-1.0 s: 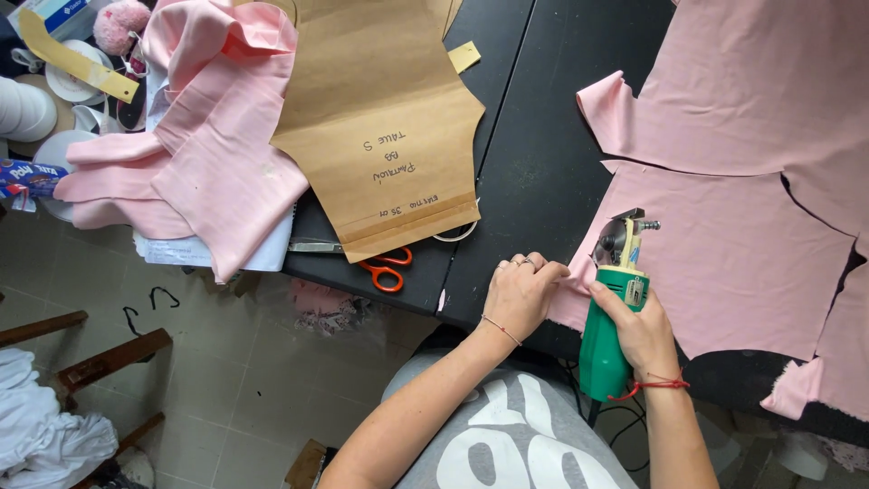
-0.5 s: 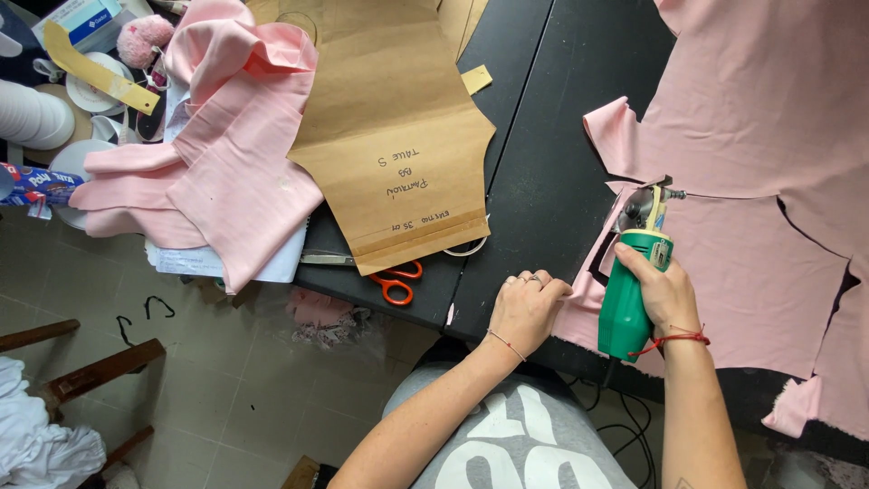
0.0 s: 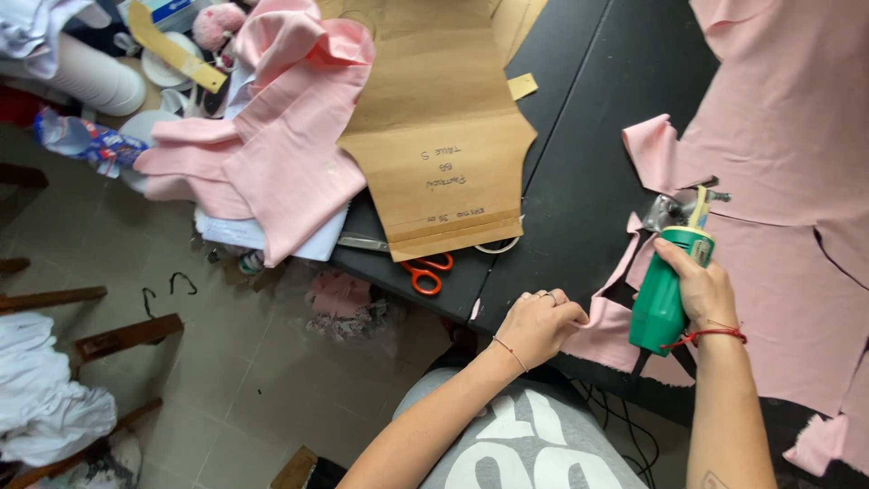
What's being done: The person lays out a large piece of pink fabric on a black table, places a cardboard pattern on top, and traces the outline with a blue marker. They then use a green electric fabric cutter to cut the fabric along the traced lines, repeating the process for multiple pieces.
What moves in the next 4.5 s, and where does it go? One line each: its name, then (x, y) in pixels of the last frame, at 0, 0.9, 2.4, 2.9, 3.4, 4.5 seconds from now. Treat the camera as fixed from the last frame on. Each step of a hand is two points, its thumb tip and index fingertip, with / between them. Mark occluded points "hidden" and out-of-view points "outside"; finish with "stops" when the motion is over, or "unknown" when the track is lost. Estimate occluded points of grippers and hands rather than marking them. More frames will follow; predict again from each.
green electric fabric cutter: (671, 278) (746, 386) (828, 382) stops
cut pink fabric pattern piece: (771, 307) (771, 307) (661, 262) (421, 146) (308, 160) (308, 160)
roll of masking tape: (498, 242) (498, 242) (498, 242) (498, 242) (498, 242) (690, 347)
blue pen with white end: hidden hidden hidden hidden (751, 339) outside
left hand: (573, 323)/(578, 322) (576, 330)/(577, 312) (670, 258)/(652, 252) (428, 173)/(421, 135) (477, 246)/(492, 222) (717, 345)/(685, 366)
right hand: (658, 242)/(661, 261) (727, 384)/(745, 377) unknown

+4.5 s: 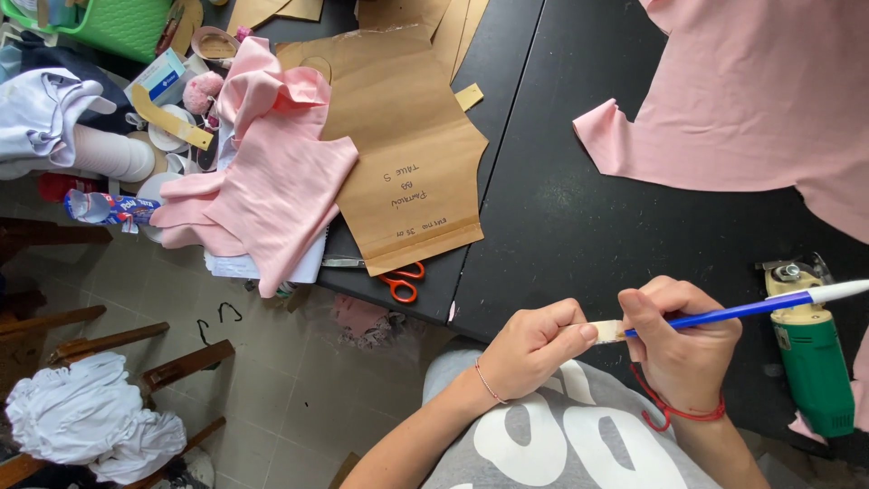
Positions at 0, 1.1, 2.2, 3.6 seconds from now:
green electric fabric cutter: (812, 350) (812, 350) hidden (776, 327)
roll of masking tape: (603, 331) (546, 293) (236, 327) (496, 168)
blue pen with white end: (747, 310) (648, 366) (275, 199) (594, 297)
left hand: (591, 329)/(572, 351) (536, 301)/(524, 322) (228, 343)/(208, 323) (636, 133)/(633, 111)
right hand: (625, 293)/(639, 326) (582, 290)/(569, 276) (285, 189)/(285, 182) (766, 369)/(820, 341)

